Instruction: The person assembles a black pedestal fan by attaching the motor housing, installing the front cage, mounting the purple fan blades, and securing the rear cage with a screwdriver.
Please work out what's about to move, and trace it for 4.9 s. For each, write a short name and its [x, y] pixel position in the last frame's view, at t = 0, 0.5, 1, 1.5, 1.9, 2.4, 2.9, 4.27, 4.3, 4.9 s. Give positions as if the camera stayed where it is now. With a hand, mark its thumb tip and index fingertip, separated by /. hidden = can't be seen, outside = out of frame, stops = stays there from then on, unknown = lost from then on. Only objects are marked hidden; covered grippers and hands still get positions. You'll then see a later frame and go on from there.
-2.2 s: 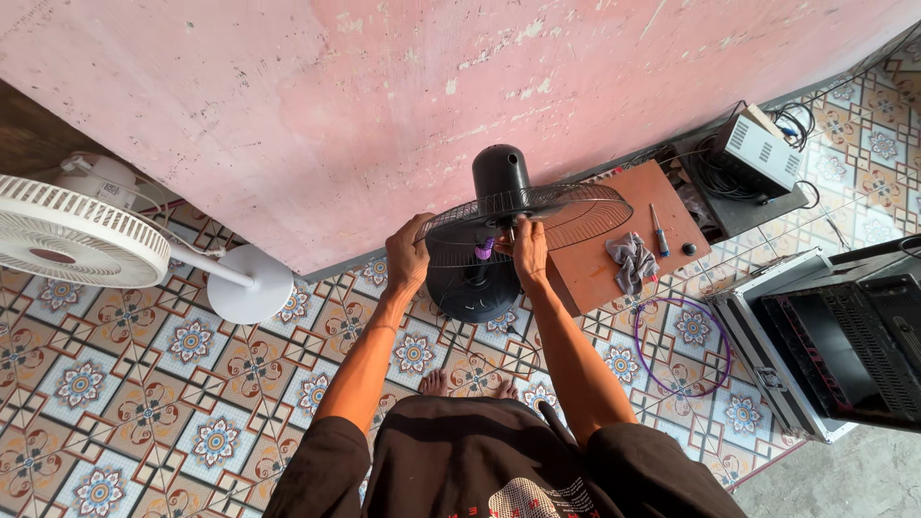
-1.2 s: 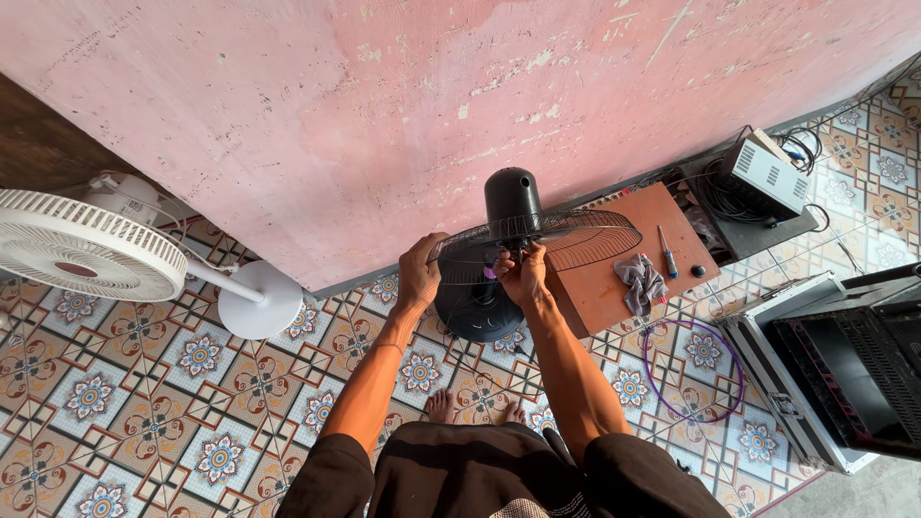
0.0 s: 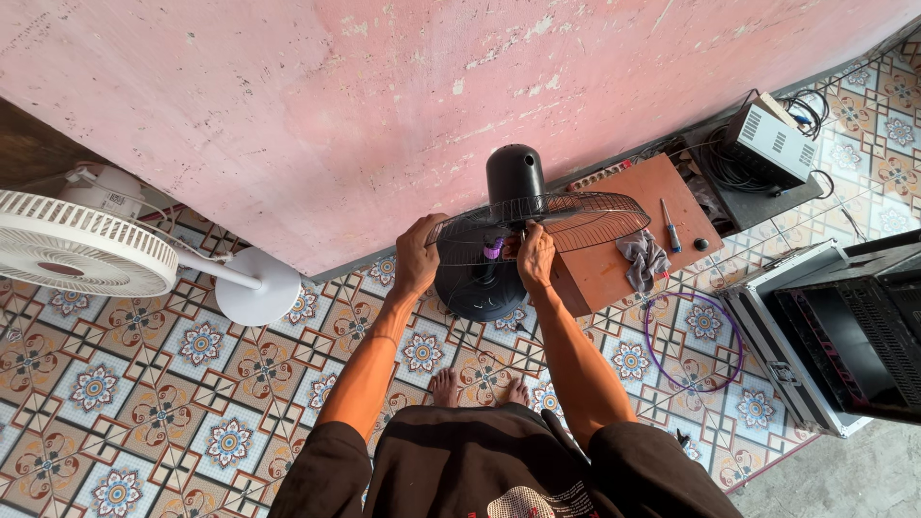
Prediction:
left hand: [430, 240]/[447, 216] [432, 241]/[447, 216] [439, 282]/[426, 274] [538, 310]/[534, 305] [627, 329]/[622, 324] [757, 315]/[728, 325] [845, 300]/[836, 301] [899, 318]/[893, 317] [893, 322]/[888, 319] [868, 299]/[896, 302]
right hand: [539, 219]/[513, 233] [539, 222]/[521, 233] [535, 242]/[519, 247] [614, 315]/[606, 314] [713, 364]/[702, 360] [878, 436]/[859, 434] outside/[913, 389] [874, 407]/[875, 404] [876, 412]/[875, 408] [875, 440]/[874, 439]

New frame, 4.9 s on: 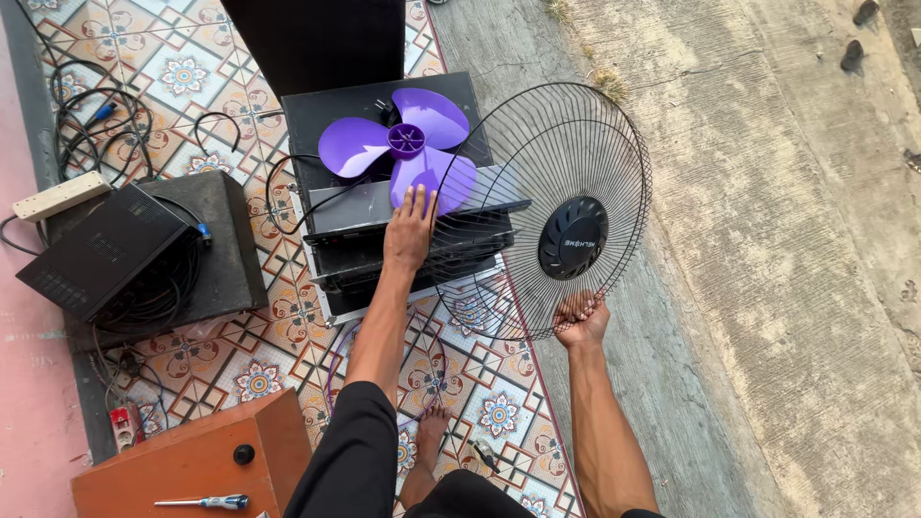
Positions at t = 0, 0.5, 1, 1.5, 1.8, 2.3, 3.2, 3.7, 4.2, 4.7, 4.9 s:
purple fan blades: [406, 141] [332, 83] [187, 264] [283, 306] [342, 308] [434, 387] outside outside outside outside outside
black wire front grille with logo cap: [568, 235] [564, 225] [499, 249] [465, 281] stops
small black blade cap nut: [243, 453] [243, 453] [243, 453] [243, 453] [243, 453] [243, 453] [243, 453] [243, 453] [301, 441] outside outside
left hand: [423, 221]/[435, 190] [264, 156]/[268, 144] [200, 351]/[190, 339] [260, 375]/[254, 361] [282, 360]/[280, 345] [298, 456]/[326, 359] outside outside outside outside outside
right hand: [597, 288]/[594, 308] [599, 279]/[593, 298] [595, 278]/[575, 292] [580, 273]/[546, 283] [586, 278]/[574, 280] [511, 356]/[493, 335] outside [350, 456]/[349, 449] [336, 415]/[317, 410] [330, 512]/[324, 509] outside

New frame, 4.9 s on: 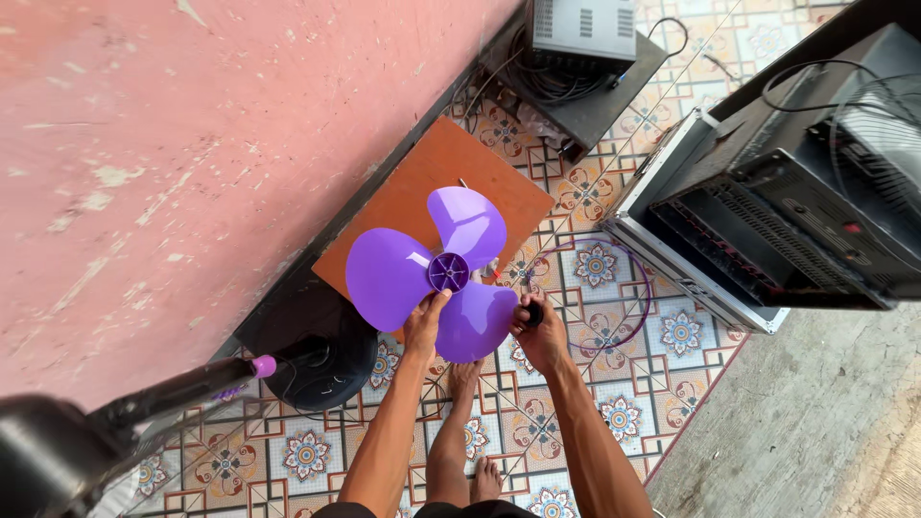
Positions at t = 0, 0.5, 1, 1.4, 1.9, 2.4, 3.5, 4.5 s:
purple fan blades: [448, 272] [431, 374] [284, 502] outside outside [177, 504] [170, 492] [201, 439]
small black blade cap nut: [531, 312] [539, 435] outside hidden hidden hidden hidden hidden
left hand: [448, 295]/[444, 281] [421, 432]/[407, 400] outside outside outside outside outside outside/[118, 516]
right hand: [535, 296]/[526, 305] [512, 389]/[505, 384] outside outside outside outside/[239, 505] [266, 459]/[244, 428] [210, 507]/[261, 442]

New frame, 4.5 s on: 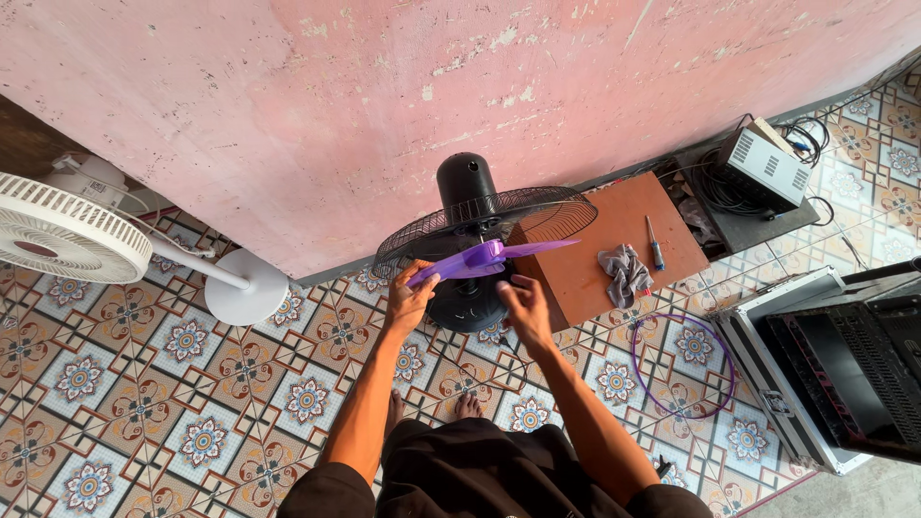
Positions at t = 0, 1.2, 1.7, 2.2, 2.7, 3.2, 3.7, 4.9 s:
small black blade cap nut: hidden hidden hidden [498, 307] [498, 289] [485, 265] stops
left hand: [435, 275]/[436, 269] [478, 189]/[482, 159] [487, 185]/[482, 150] [403, 182]/[404, 171] [436, 282]/[404, 249] [416, 269]/[416, 258] stops
right hand: [505, 285]/[519, 276] [461, 257]/[475, 258] [477, 261]/[499, 253] [501, 288]/[498, 290] [511, 271]/[498, 272] [496, 263]/[495, 267] [500, 260]/[498, 257] [498, 261]/[493, 264]

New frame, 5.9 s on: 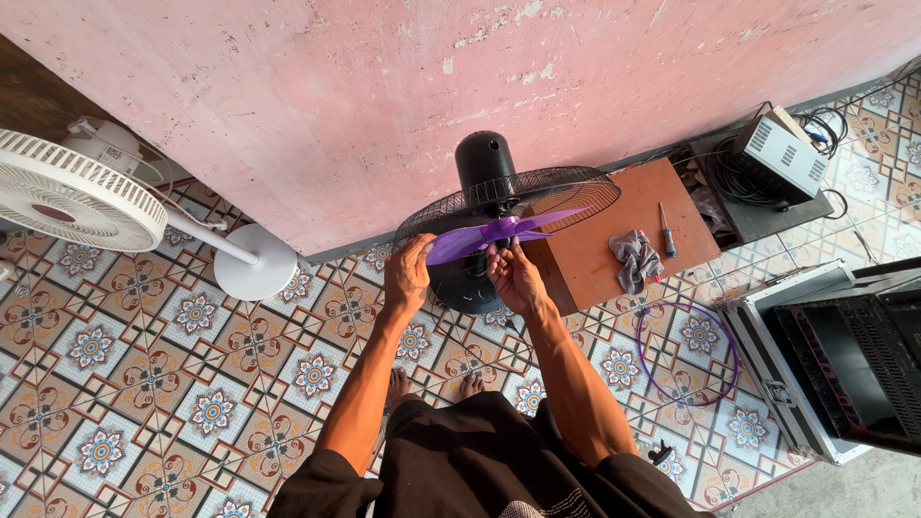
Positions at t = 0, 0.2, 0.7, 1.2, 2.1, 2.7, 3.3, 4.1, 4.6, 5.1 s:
left hand: [425, 246]/[430, 233] [426, 246]/[431, 236] [440, 250]/[443, 243] [423, 264]/[442, 248] [417, 264]/[439, 247] [419, 253]/[439, 239] stops

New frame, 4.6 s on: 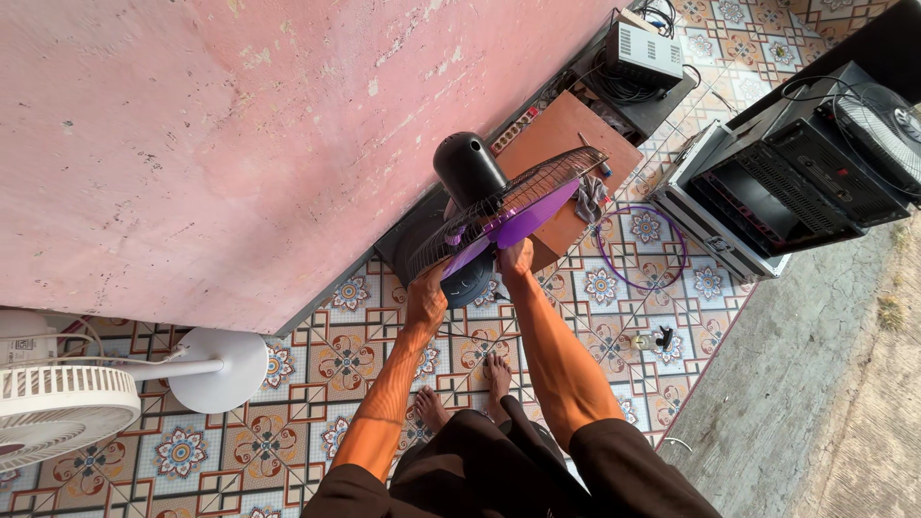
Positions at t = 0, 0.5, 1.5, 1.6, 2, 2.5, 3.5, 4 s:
purple fan blades: [504, 230] [503, 236] [501, 233] [500, 232] [503, 227] [499, 239] [487, 220] [487, 220]
left hand: [437, 280]/[448, 256] [435, 282]/[444, 258] [433, 277]/[444, 255] [434, 276]/[446, 255] [447, 280]/[454, 259] [443, 284]/[424, 268] [575, 321]/[569, 316] [606, 302]/[599, 297]
right hand: [507, 223]/[501, 239] [505, 230]/[503, 244] [500, 229]/[502, 235] [494, 222]/[504, 233] [512, 229]/[510, 230] [524, 236]/[500, 258] [655, 325]/[647, 333] [684, 308]/[675, 319]

